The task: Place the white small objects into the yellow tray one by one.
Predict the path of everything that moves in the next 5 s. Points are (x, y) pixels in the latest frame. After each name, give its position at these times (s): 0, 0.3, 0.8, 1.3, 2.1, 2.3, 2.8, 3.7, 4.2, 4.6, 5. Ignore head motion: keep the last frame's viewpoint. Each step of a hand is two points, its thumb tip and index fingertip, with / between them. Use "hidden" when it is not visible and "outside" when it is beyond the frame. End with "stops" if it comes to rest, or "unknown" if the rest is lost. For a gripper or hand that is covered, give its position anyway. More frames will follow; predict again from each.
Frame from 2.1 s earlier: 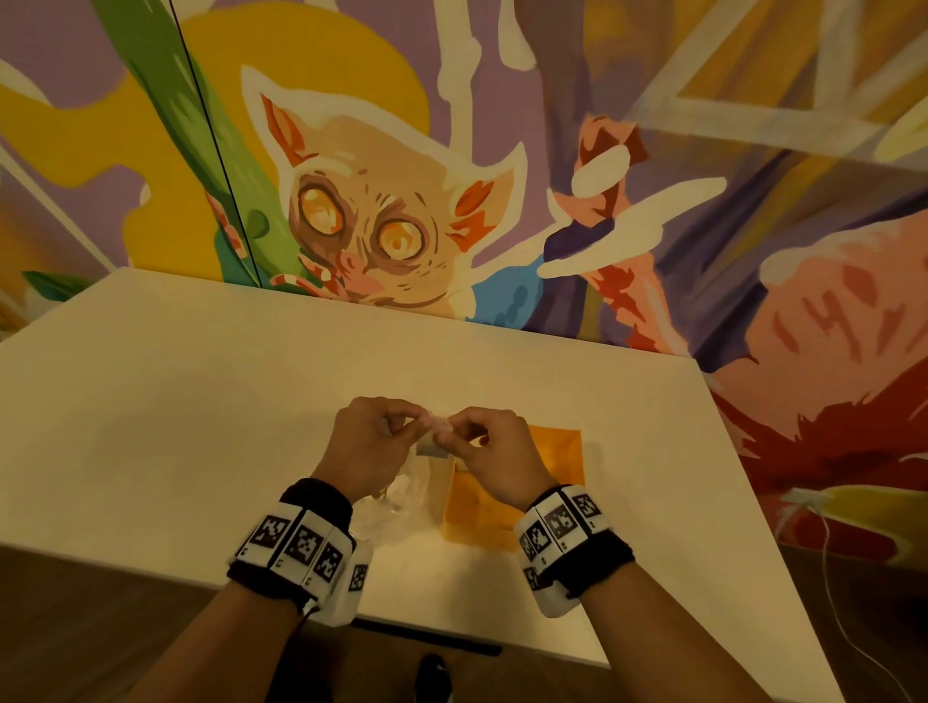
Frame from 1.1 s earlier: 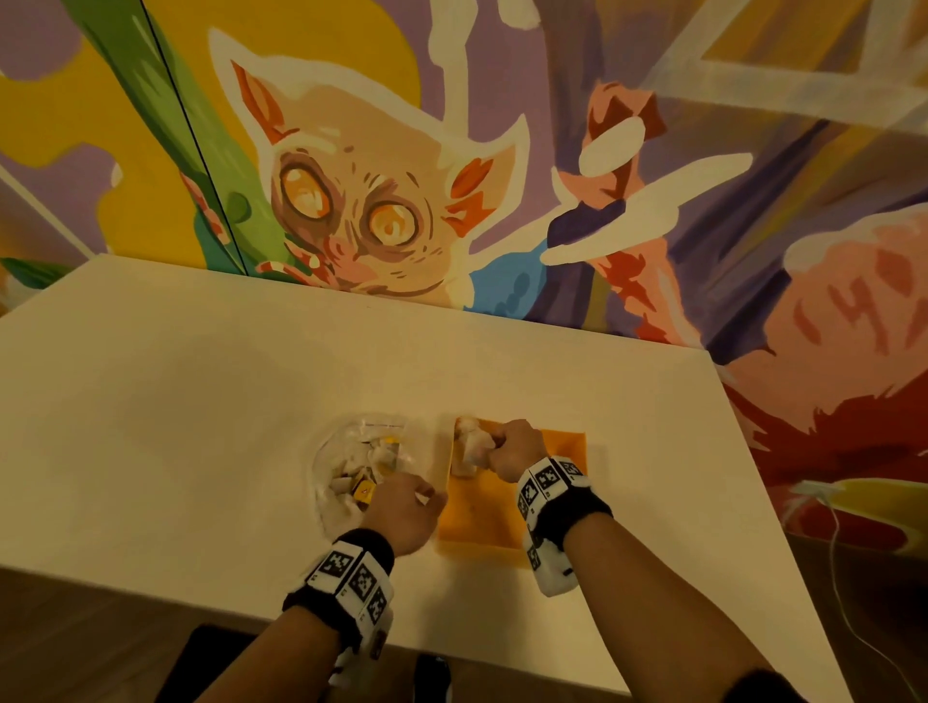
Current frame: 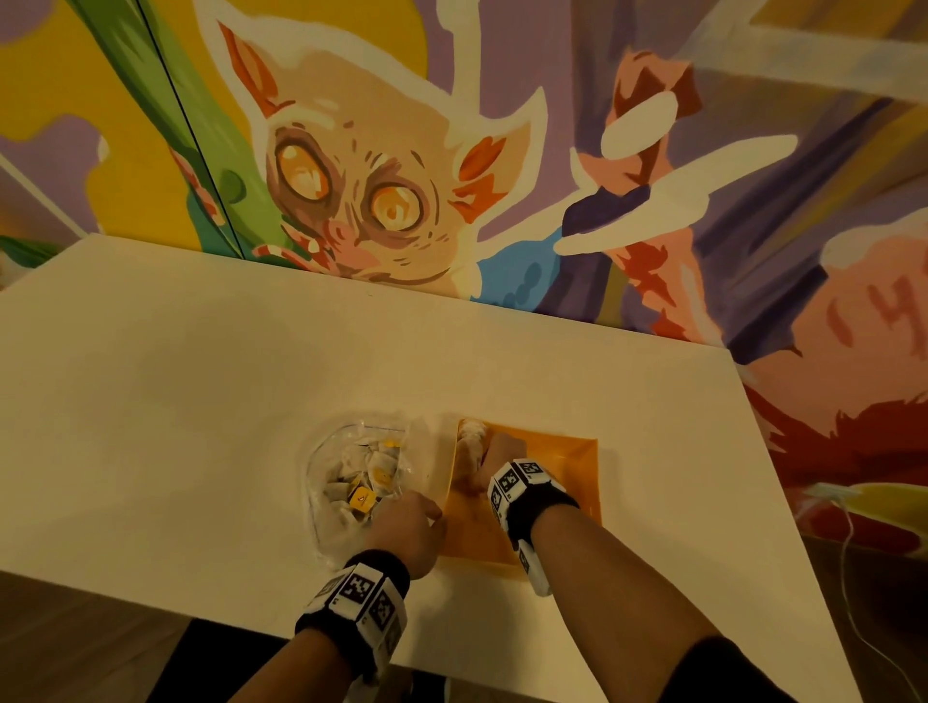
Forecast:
white tea bag: hidden hidden hidden hidden (386, 528) (380, 546) (409, 521) (432, 476) (466, 480) (466, 461) (469, 463)
left hand: (441, 512)/(438, 509) (438, 514)/(438, 509) (438, 515)/(438, 510) (434, 514)/(436, 508) (375, 448)/(417, 475) (360, 450)/(413, 482) (407, 477)/(417, 478) (412, 448)/(417, 453) (443, 521)/(432, 506) (425, 528)/(441, 530) (430, 524)/(433, 530)
right hand: (471, 464)/(483, 469) (486, 467)/(492, 459) (474, 455)/(482, 446) (470, 468)/(483, 454) (409, 495)/(410, 478) (373, 585)/(377, 530) (421, 489)/(420, 497) (432, 465)/(439, 483) (464, 482)/(475, 490) (464, 462)/(479, 452) (459, 455)/(484, 459)

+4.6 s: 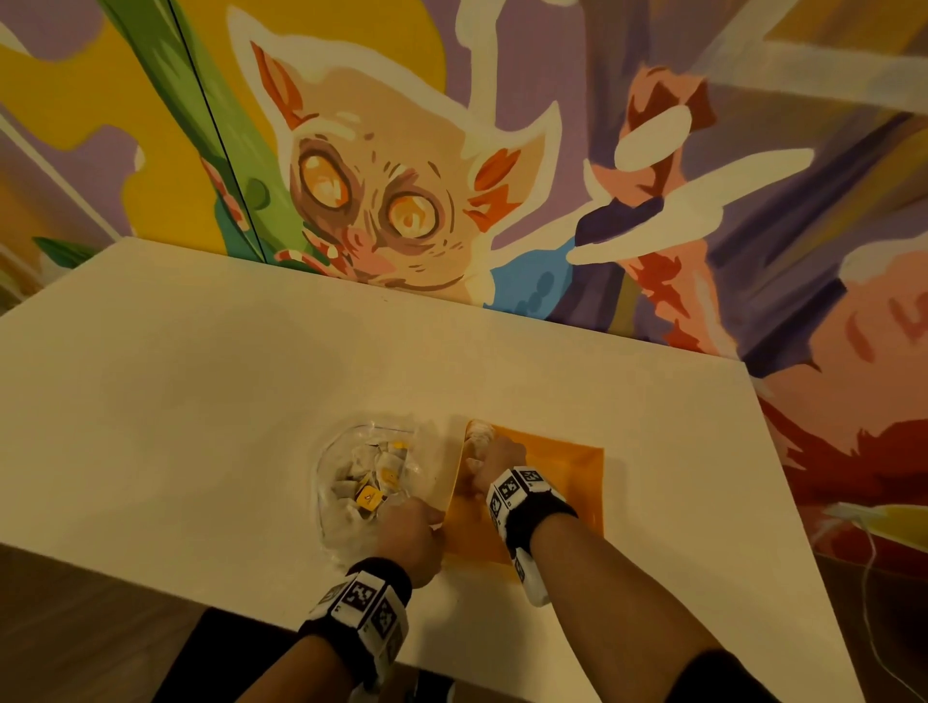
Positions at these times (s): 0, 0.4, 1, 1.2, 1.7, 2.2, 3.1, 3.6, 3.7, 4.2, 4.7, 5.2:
white tea bag: (473, 465) (475, 468) (474, 463) (475, 470) (466, 488) (466, 488) (466, 488) hidden hidden hidden hidden hidden
white tea bag: hidden hidden hidden hidden hidden hidden (348, 465) (361, 462) (363, 463) (377, 479) (385, 466) (382, 474)
white tea bag: hidden hidden hidden hidden hidden hidden hidden (339, 454) (341, 450) (321, 480) hidden hidden
left hand: (431, 530)/(447, 532) (436, 526)/(439, 533) (434, 527)/(433, 515) (443, 526)/(441, 527) (356, 488)/(367, 464) (392, 502)/(398, 459) (347, 458)/(359, 452) (356, 462)/(354, 455) (355, 462)/(356, 444) (327, 439)/(338, 460) (377, 444)/(380, 448) (380, 441)/(383, 445)
right hand: (471, 466)/(487, 457) (467, 459)/(491, 465) (482, 463)/(487, 467) (466, 459)/(488, 467) (467, 465)/(480, 463) (401, 530)/(395, 497) (361, 493)/(375, 473) (367, 462)/(379, 451) (369, 460)/(381, 459) (395, 442)/(385, 444) (388, 436)/(389, 434) (390, 447)/(389, 450)

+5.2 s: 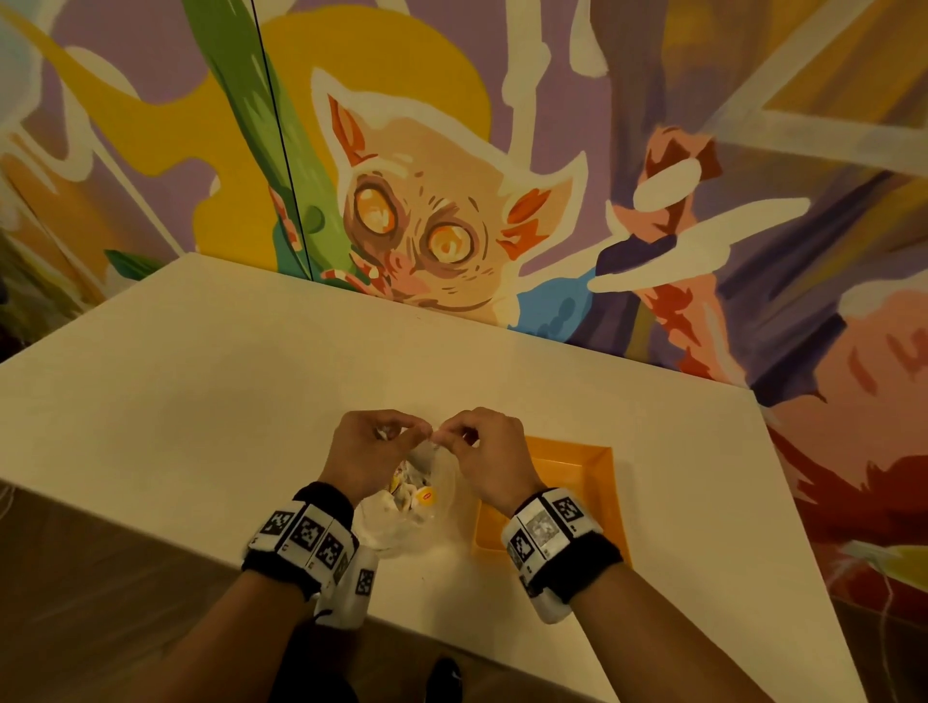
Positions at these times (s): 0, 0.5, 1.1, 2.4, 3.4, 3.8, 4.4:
white tea bag: (429, 454) (444, 458) (499, 483) (499, 471) hidden hidden hidden
white tea bag: hidden hidden hidden hidden (447, 488) (434, 491) (450, 464)
left hand: (428, 426)/(431, 428) (438, 432)/(441, 435) (480, 502)/(465, 503) (471, 504)/(466, 508) (467, 505)/(463, 462) (446, 514)/(445, 462) (448, 456)/(454, 454)
right hand: (437, 431)/(435, 434) (447, 443)/(454, 451) (515, 495)/(510, 489) (500, 477)/(515, 464) (480, 450)/(482, 447) (455, 505)/(437, 481) (459, 459)/(458, 457)

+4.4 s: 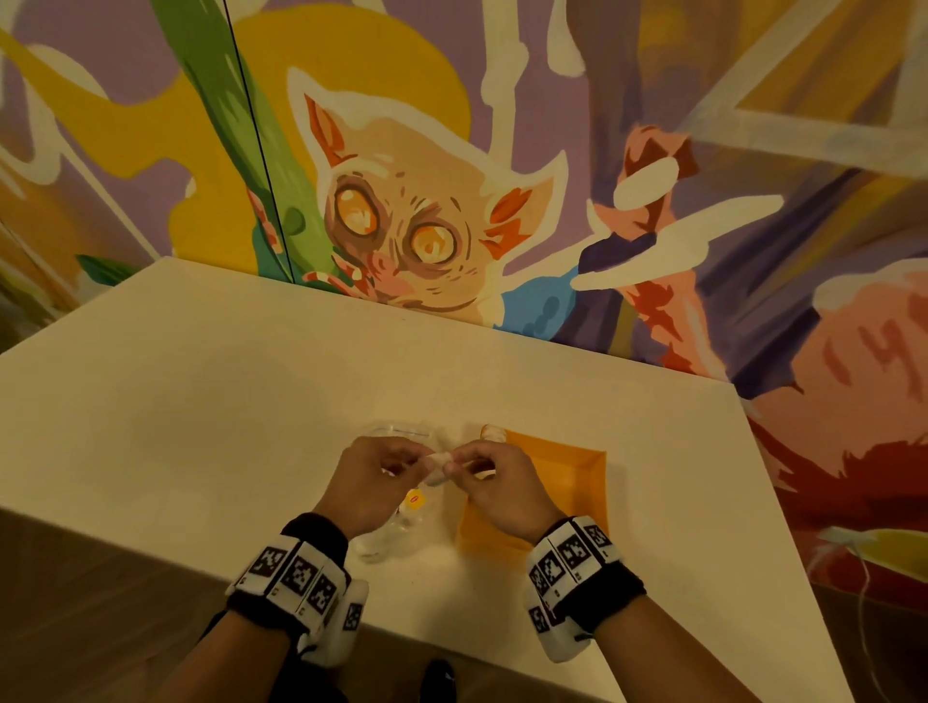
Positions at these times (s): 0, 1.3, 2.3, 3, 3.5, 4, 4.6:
white tea bag: (436, 467) (446, 464) (493, 468) (485, 478) (487, 470) (487, 476) (485, 490)
left hand: (434, 458)/(440, 457) (440, 438)/(444, 443) (471, 503)/(461, 478) (463, 518)/(464, 512) (457, 522)/(459, 515) (457, 523)/(459, 516) (434, 480)/(439, 488)
right hand: (446, 461)/(445, 459) (433, 466)/(459, 484) (493, 489)/(500, 491) (484, 485)/(505, 479) (489, 484)/(502, 467) (490, 463)/(494, 461) (492, 476)/(519, 453)

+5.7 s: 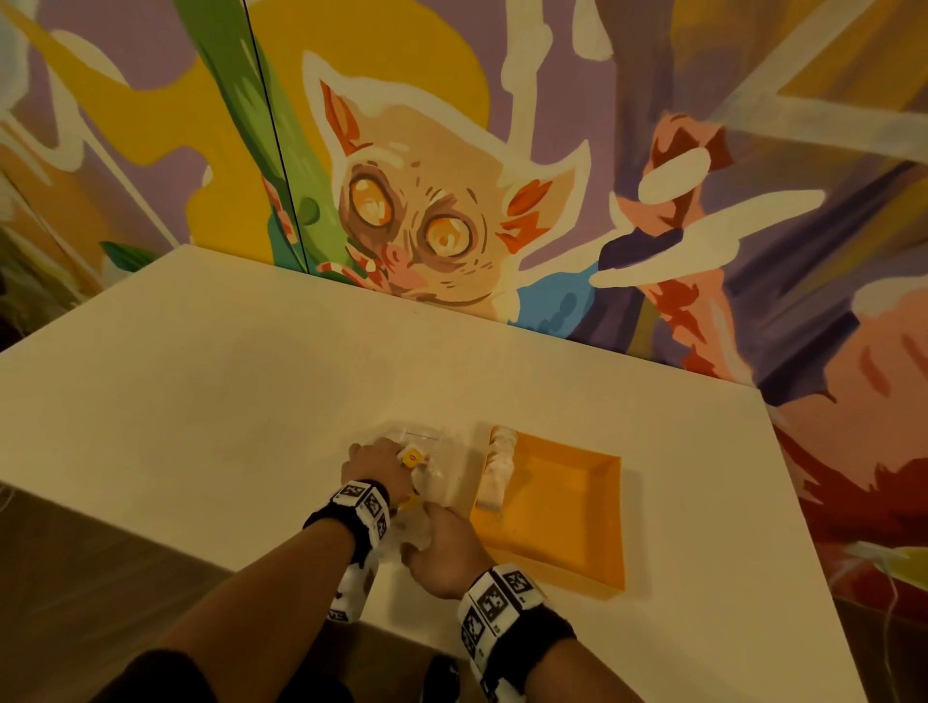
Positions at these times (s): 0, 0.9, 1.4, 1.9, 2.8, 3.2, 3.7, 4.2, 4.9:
white tea bag: hidden (400, 461) (392, 481) (398, 464) (421, 435) (432, 434) (447, 450) (438, 449) (468, 458)
white tea bag with yellow tag: hidden (376, 430) (361, 451) (359, 451) (355, 450) (360, 456) (367, 461) hidden hidden
white tea bag: hidden hidden hidden hidden (396, 462) (401, 466) (402, 466) (398, 468) (420, 440)
left hand: (404, 467)/(400, 471) (385, 446)/(389, 448) (379, 470)/(378, 467) (390, 438)/(402, 443) (383, 424)/(400, 442) (392, 451)/(397, 441) (379, 412)/(403, 433) (423, 430)/(426, 440) (457, 434)/(457, 441)
right hand: (402, 542)/(407, 510) (414, 488)/(433, 465) (375, 491)/(379, 473) (391, 472)/(409, 456) (425, 437)/(435, 442) (424, 435)/(440, 442) (440, 447)/(442, 455) (430, 451)/(431, 460) (473, 460)/(486, 482)

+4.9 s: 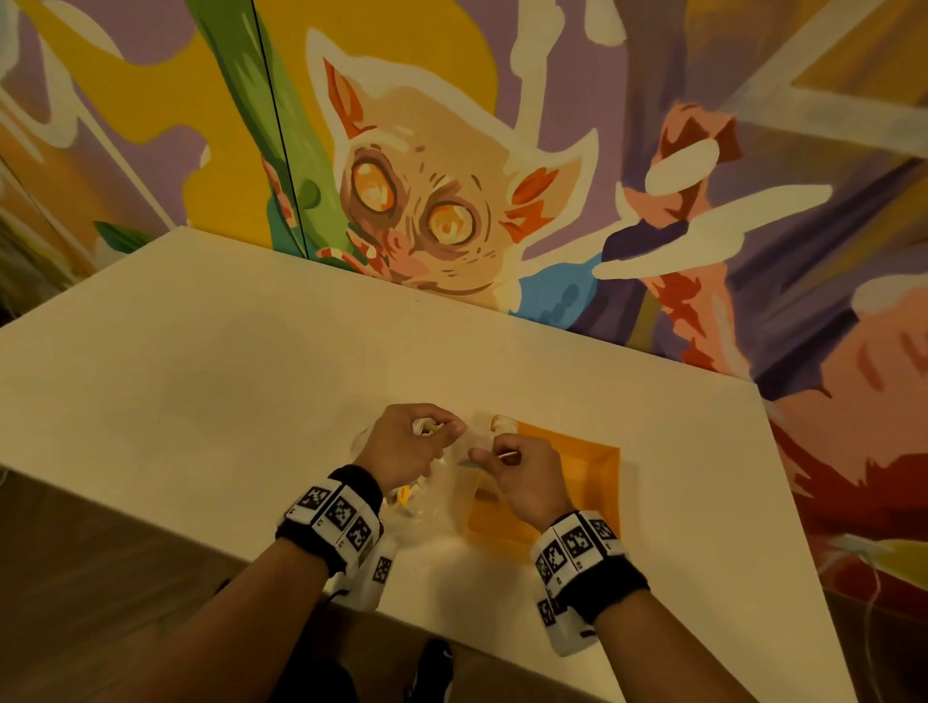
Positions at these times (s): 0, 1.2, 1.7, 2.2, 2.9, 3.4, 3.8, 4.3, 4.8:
white tea bag: (471, 446) (500, 478) (497, 479) (497, 479) hidden hidden hidden (491, 490) (491, 490)
white tea bag with yellow tag: hidden hidden hidden hidden (442, 476) (457, 473) (458, 484) (459, 442) (461, 445)
white tea bag: (423, 428) hidden hidden hidden hidden (422, 499) (410, 497) (406, 444) (418, 430)
left hand: (461, 422)/(461, 430) (472, 496)/(469, 495) (472, 503)/(470, 515) (471, 507)/(459, 514) (440, 431)/(463, 459) (448, 452)/(453, 466) (456, 468)/(461, 477) (447, 434)/(448, 440) (457, 427)/(454, 433)
right hand: (476, 449)/(489, 470) (497, 474)/(517, 478) (494, 479)/(505, 465) (496, 477)/(510, 462) (427, 492)/(437, 462) (437, 490)/(452, 474) (450, 500)/(447, 474) (464, 431)/(468, 423) (471, 428)/(473, 428)

